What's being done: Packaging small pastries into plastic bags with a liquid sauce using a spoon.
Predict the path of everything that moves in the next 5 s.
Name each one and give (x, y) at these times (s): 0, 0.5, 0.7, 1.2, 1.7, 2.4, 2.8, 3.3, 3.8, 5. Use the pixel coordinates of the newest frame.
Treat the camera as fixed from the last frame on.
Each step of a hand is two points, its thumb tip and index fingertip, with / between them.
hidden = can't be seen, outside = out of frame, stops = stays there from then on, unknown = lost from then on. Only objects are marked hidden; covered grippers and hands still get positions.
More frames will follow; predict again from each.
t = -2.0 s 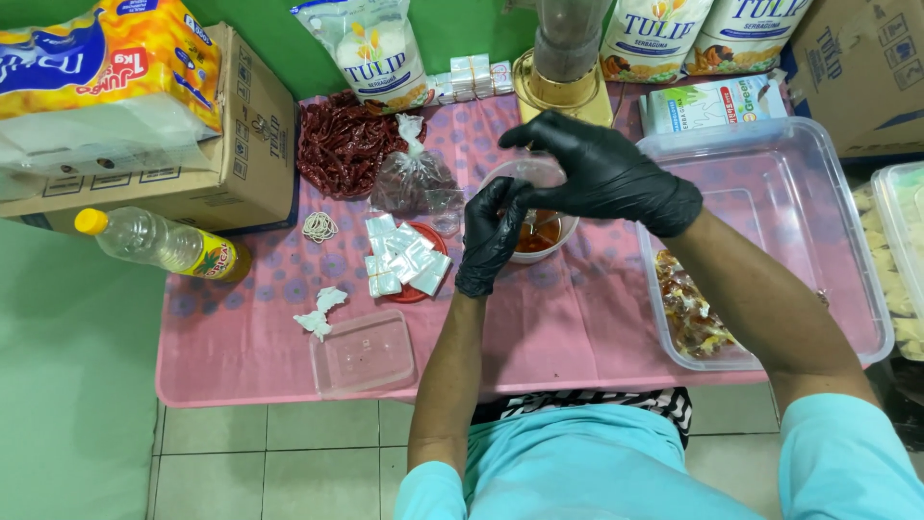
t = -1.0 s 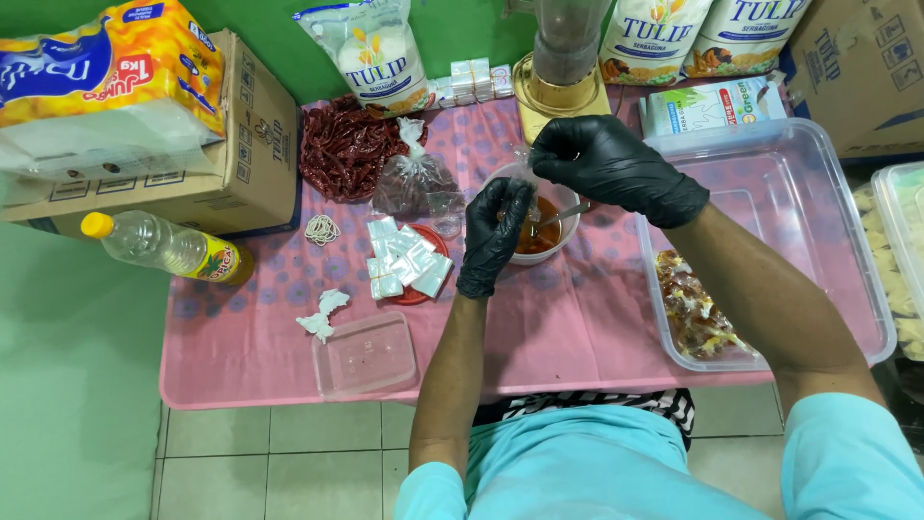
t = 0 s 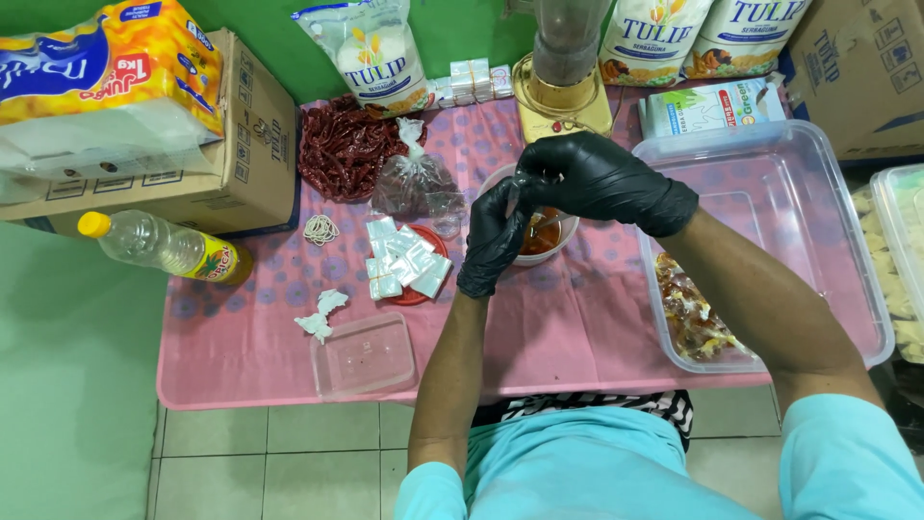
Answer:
small clear plastic bag of sauce: (520, 202) (518, 196) (523, 203) (518, 193) (533, 197) (536, 196) (537, 217) (530, 203) (541, 214) (531, 197)
left hand: (529, 189)/(538, 192) (538, 183)/(543, 181) (531, 178)/(538, 183) (543, 185)/(531, 165) (538, 191)/(540, 192) (530, 193)/(546, 195) (518, 202)/(534, 201) (515, 187)/(534, 206) (546, 205)/(552, 194) (533, 189)/(535, 183)
right hand: (524, 192)/(521, 176) (519, 166)/(524, 157) (522, 161)/(527, 147) (519, 161)/(521, 152) (524, 159)/(529, 157) (524, 164)/(532, 163) (519, 168)/(524, 177) (553, 190)/(536, 157) (521, 183)/(527, 191) (531, 176)/(534, 176)

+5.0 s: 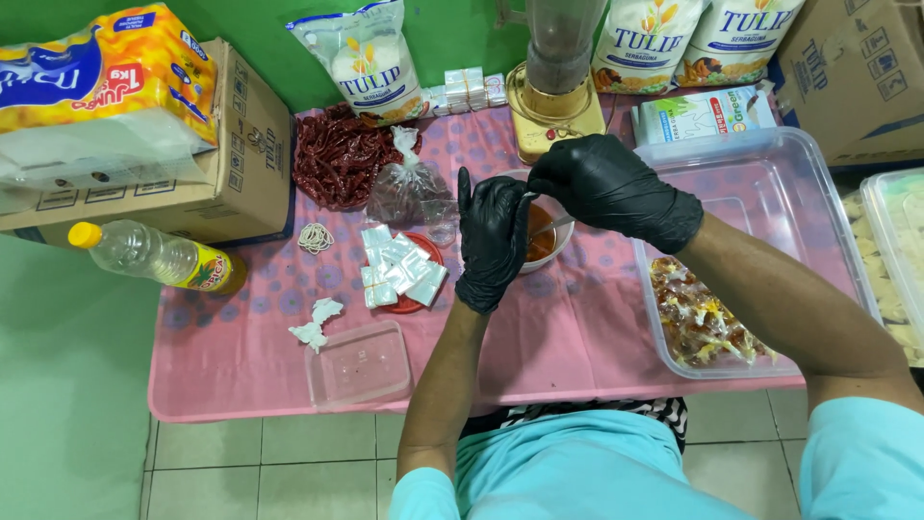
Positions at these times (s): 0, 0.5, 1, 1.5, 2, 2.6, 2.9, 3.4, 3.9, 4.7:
left hand: (531, 197)/(532, 191) (531, 200)/(536, 190) (530, 200)/(536, 212) (533, 208)/(542, 207) (540, 207)/(536, 207) (536, 202)/(533, 207) (533, 198)/(531, 203) (531, 203)/(533, 209) (533, 195)/(541, 198) (528, 200)/(536, 206)
right hand: (529, 184)/(532, 184) (520, 192)/(519, 189) (525, 182)/(524, 180) (537, 195)/(556, 194) (543, 193)/(547, 207) (535, 187)/(539, 193) (534, 187)/(520, 158) (543, 200)/(538, 194) (541, 187)/(564, 176) (555, 200)/(555, 196)

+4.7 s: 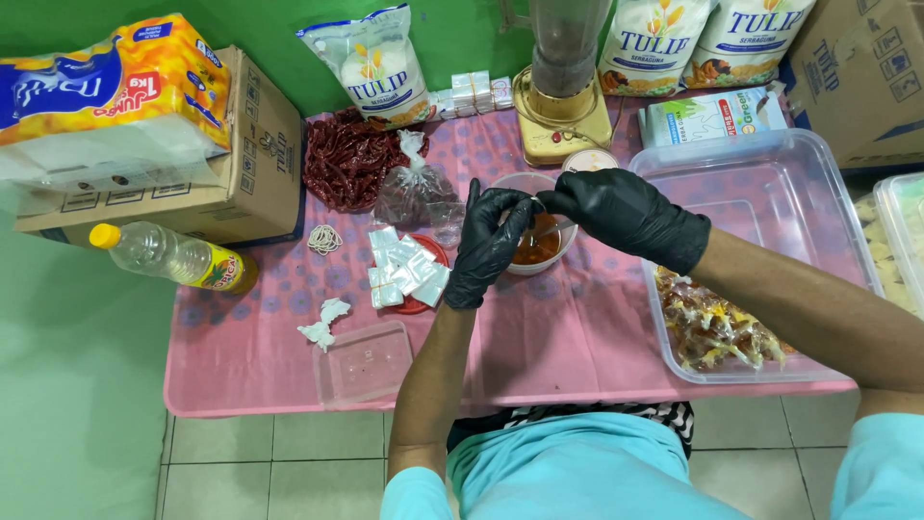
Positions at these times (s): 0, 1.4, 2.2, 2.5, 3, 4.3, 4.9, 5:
small clear plastic bag of sauce: (523, 212) (533, 173) (515, 174) (516, 192) (525, 203) (528, 215) (537, 216) (536, 218)
left hand: (530, 202)/(538, 207) (515, 173)/(513, 170) (505, 171)/(495, 177) (509, 178)/(501, 181) (521, 177)/(515, 172) (524, 195)/(521, 191) (534, 199)/(529, 192) (536, 198)/(531, 191)
right hand: (557, 202)/(557, 197) (516, 180)/(516, 174) (509, 188)/(514, 191) (518, 193)/(518, 190) (521, 177)/(529, 176) (520, 200)/(519, 184) (535, 189)/(538, 183) (534, 192)/(537, 184)

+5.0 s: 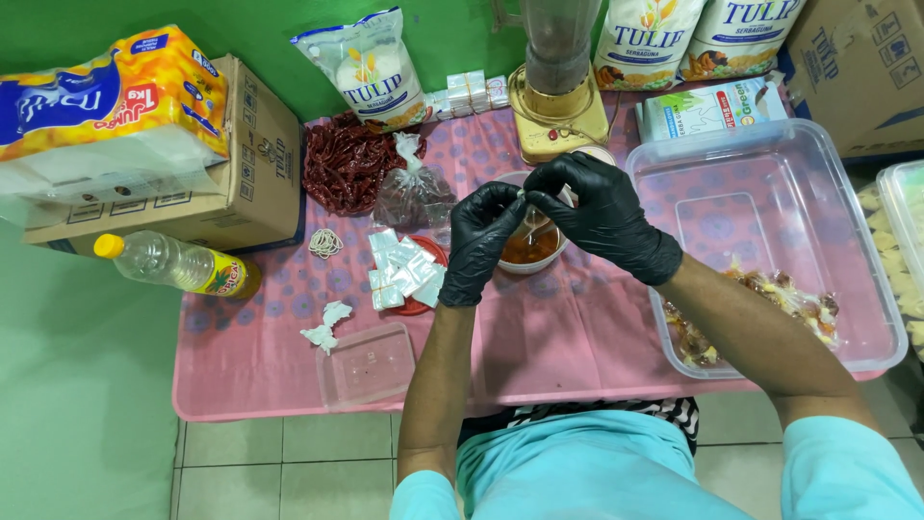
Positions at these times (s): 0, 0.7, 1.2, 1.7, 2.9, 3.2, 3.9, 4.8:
right hand: (530, 191)/(531, 183) (522, 195)/(528, 194) (520, 193)/(520, 190) (536, 210)/(539, 202) (521, 201)/(520, 197) (522, 203)/(522, 197) (526, 198)/(531, 196) (526, 190)/(535, 191)

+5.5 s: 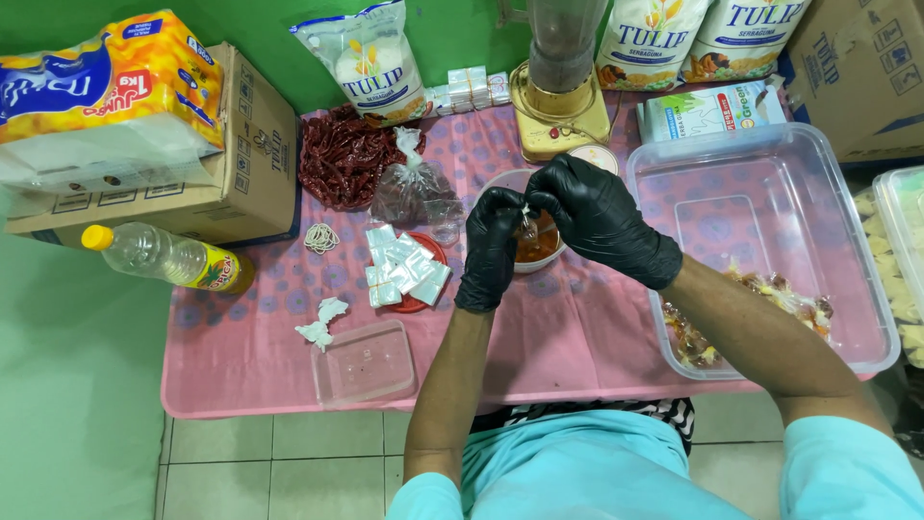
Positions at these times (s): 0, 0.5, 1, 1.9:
small clear plastic bag of sauce: (525, 227) (528, 225) (530, 230) (676, 246)
left hand: (521, 206)/(516, 203) (530, 211)/(513, 212) (531, 211)/(525, 203) (501, 226)/(511, 204)
right hand: (530, 192)/(539, 196) (526, 199)/(537, 200) (534, 200)/(545, 202) (711, 222)/(714, 215)

